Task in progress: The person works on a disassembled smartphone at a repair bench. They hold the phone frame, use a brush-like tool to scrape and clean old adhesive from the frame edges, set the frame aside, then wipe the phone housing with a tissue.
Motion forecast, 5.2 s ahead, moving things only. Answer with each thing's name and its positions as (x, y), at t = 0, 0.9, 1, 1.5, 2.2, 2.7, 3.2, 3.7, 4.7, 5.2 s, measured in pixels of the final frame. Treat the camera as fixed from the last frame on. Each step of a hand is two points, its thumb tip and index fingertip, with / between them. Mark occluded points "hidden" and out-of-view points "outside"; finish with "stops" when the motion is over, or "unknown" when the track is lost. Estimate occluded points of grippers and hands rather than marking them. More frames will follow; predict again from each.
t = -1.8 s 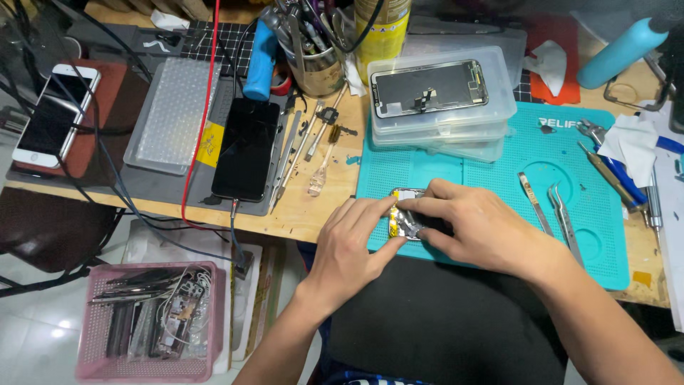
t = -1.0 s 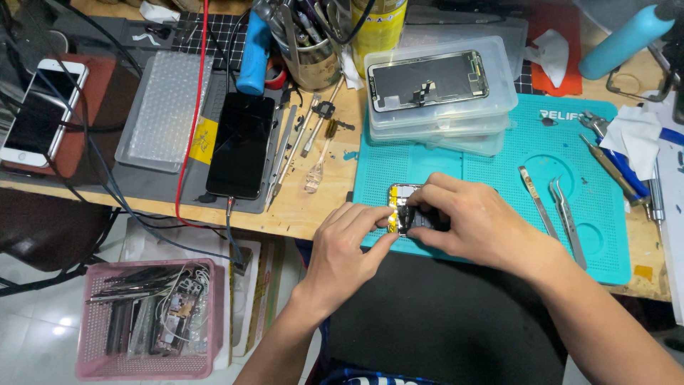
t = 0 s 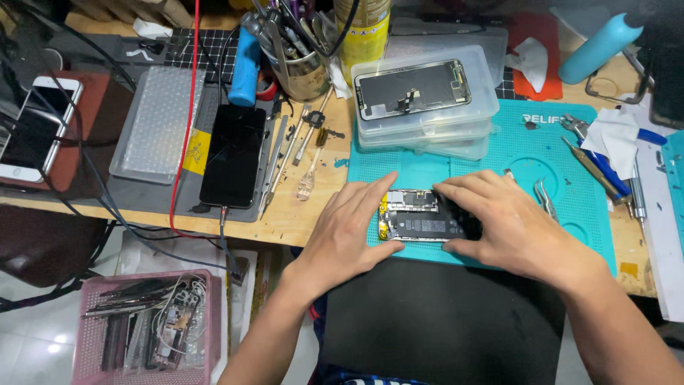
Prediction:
open phone housing with battery: (427, 216) (436, 209) (451, 214) (430, 212) stops
black phone display panel: (413, 90) (413, 90) (413, 90) (413, 90) (417, 99) (426, 135) (466, 170) (472, 198) (479, 181) (517, 175)
left hand: (398, 246)/(392, 169) (402, 239)/(382, 152) (416, 238)/(411, 155) (551, 251)/(575, 205) (445, 142)/(443, 29) (462, 176)/(484, 66) (505, 180)/(504, 135) (528, 213)/(532, 190) (497, 182)/(520, 161) (588, 276)/(627, 198)
right hand: (450, 244)/(437, 183) (425, 245)/(431, 166) (438, 242)/(455, 172) (639, 224)/(652, 206) (490, 184)/(501, 161) (514, 165)/(485, 170) (562, 190)/(540, 185) (597, 202)/(568, 193) (676, 171)/(604, 159) (643, 202)/(555, 182)

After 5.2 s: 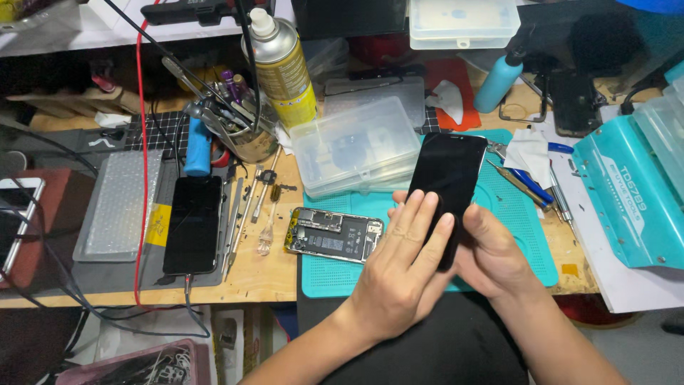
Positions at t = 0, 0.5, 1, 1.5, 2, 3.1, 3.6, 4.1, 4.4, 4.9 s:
black phone display panel: (444, 198) (465, 211) (446, 230) (435, 196) (408, 200) (452, 183) (432, 192) (429, 194) (427, 197) (426, 198)
thin black bezel frame with wide edge strip: (523, 101) (523, 101) (523, 101) (523, 101) (523, 101) (567, 108) (454, 201) (435, 195) (433, 199) (431, 201)
left hand: (453, 271)/(451, 215) (447, 219)/(401, 129) (397, 136)/(367, 91) (401, 200)/(425, 184) (358, 185)/(394, 179) (425, 138)/(474, 146) (383, 138)/(461, 142) (384, 145)/(459, 150) stops
right hand: (483, 213)/(435, 206) (522, 192)/(434, 192) (496, 225)/(416, 215) (412, 225)/(448, 179) (412, 250)/(440, 190) (548, 129)/(544, 130) (470, 275)/(457, 256) (445, 268)/(431, 253) (438, 271)/(426, 255) (436, 276)/(424, 260)

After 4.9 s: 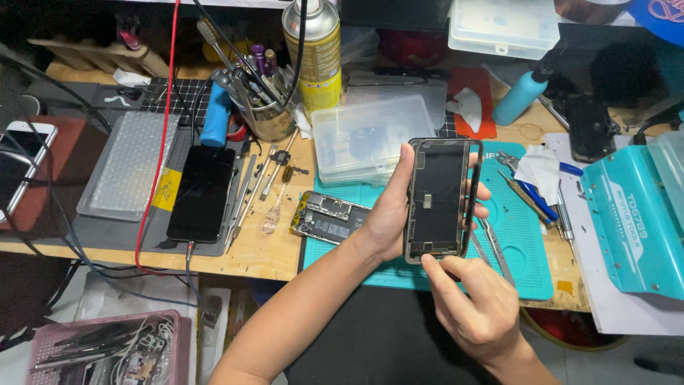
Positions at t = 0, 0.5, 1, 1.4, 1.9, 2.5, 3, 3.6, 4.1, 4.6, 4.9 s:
black phone display panel: (436, 198) (435, 198) (427, 189) (428, 191) (417, 198) (448, 214) (408, 207) (354, 198) (351, 198) (356, 183) (345, 173)
thin black bezel frame with wide edge strip: (442, 201) (440, 202) (433, 194) (434, 195) (429, 193) (609, 151) (548, 132) (552, 124) stops
left hand: (400, 143)/(475, 161) (398, 143)/(473, 159) (386, 135)/(457, 146) (382, 136)/(454, 148) (393, 142)/(445, 154) (461, 167)/(485, 178) (406, 161)/(439, 167) (328, 153)/(368, 152) (326, 155)/(368, 155) (333, 136)/(371, 136) (313, 127)/(357, 125)
right hand: (435, 274)/(428, 256) (439, 276)/(432, 257) (444, 268)/(457, 245) (468, 255)/(485, 233) (463, 253)/(469, 241) (585, 201)/(586, 219) (509, 159)/(511, 158) (396, 96)/(397, 77) (370, 60)/(366, 53) (365, 58)/(368, 49) (377, 56)/(381, 51)

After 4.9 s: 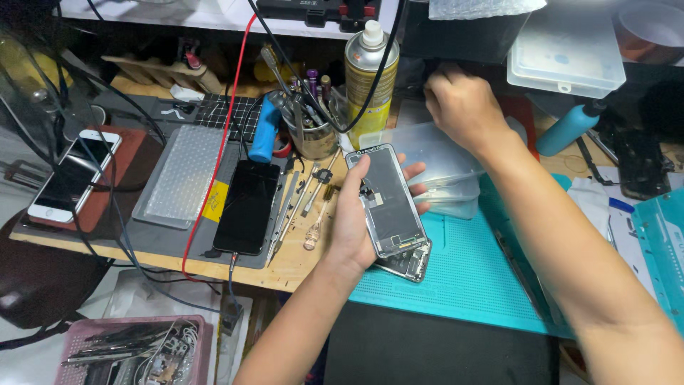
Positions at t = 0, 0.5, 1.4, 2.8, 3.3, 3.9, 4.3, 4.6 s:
open phone housing with battery: (387, 252) (387, 252) (387, 252) (387, 252) (387, 252) (387, 252) (367, 233) (360, 236)
black phone display panel: (387, 200) (393, 173) (417, 160) (412, 158) stops
thin black bezel frame: hidden (517, 188) (480, 261) (482, 256) (484, 259) stops
metal scraper with brush end: (293, 210) (293, 210) (293, 210) (293, 210) (293, 210) (293, 210) (299, 186) (295, 177)
left hand: (362, 156)/(404, 156) (410, 125)/(420, 142) (439, 192)/(430, 141) (436, 264)/(431, 236) (440, 271)/(436, 224) (388, 233)/(382, 207) (293, 201)/(293, 201) (293, 196)/(286, 201)
right hand: (424, 89)/(429, 85) (561, 186)/(564, 189) (491, 226)/(486, 225) (539, 254)/(543, 252) (542, 248)/(525, 225) (464, 234)/(470, 225) (344, 240)/(356, 234) (326, 235)/(330, 224)

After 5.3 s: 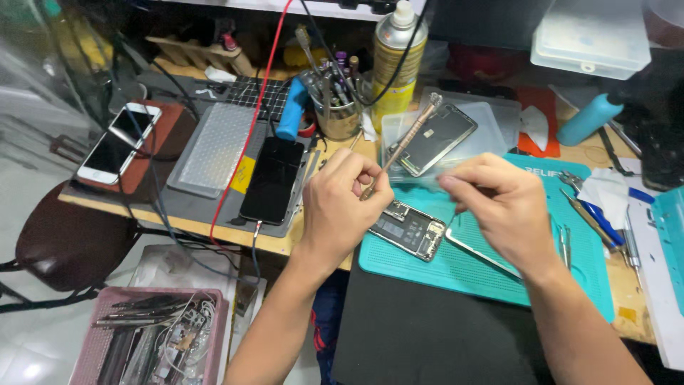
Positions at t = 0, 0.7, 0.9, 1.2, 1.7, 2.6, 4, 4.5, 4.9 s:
thin black bezel frame: (492, 244) (492, 244) (492, 244) (492, 244) (527, 237) (492, 236) (436, 182) (433, 183) (444, 193)
metal scraper with brush end: (398, 150) (576, 202) (580, 227) (630, 220) outside (582, 251) (477, 292) (474, 292) (480, 292)
left hand: (384, 175)/(375, 177) (532, 223)/(531, 218) (533, 238)/(535, 229) (500, 257)/(513, 196) (515, 267)/(533, 199) (463, 185)/(500, 169) (368, 130)/(433, 112) (372, 134)/(426, 117) (379, 139)/(435, 124)
right hand: (448, 182)/(444, 179) (613, 226)/(608, 217) (553, 224)/(536, 225) (628, 215)/(612, 212) (641, 221)/(640, 208) (535, 196)/(532, 191) (445, 261)/(457, 255) (446, 263)/(455, 256) (450, 267)/(460, 259)

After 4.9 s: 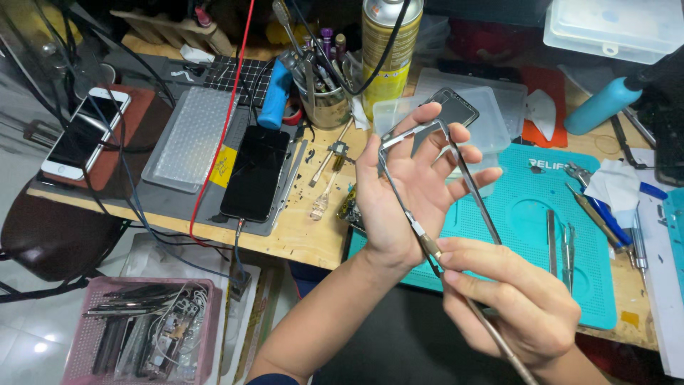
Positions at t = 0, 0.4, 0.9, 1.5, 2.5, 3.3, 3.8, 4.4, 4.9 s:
thin black bezel frame: (440, 195) (447, 201) (449, 207) (455, 212) (464, 241) (455, 218) (460, 218) (449, 214) (428, 206)
metal scraper with brush end: (478, 313) (480, 314) (481, 312) (475, 311) (464, 311) (477, 323) (489, 321) (487, 318) (539, 293)
left hand: (368, 133)/(432, 116) (380, 138)/(445, 127) (386, 145)/(450, 129) (386, 152)/(452, 134) (388, 182)/(466, 189) (380, 167)/(439, 151) (389, 158)/(440, 143) (383, 162)/(433, 145) (368, 145)/(415, 127)
right hand: (445, 278)/(457, 272) (448, 275)/(459, 269) (445, 268)/(457, 265) (444, 281)/(454, 273) (443, 308)/(458, 306) (450, 293)/(457, 289) (452, 280)/(459, 278) (444, 274)/(453, 271) (511, 272)/(538, 272)

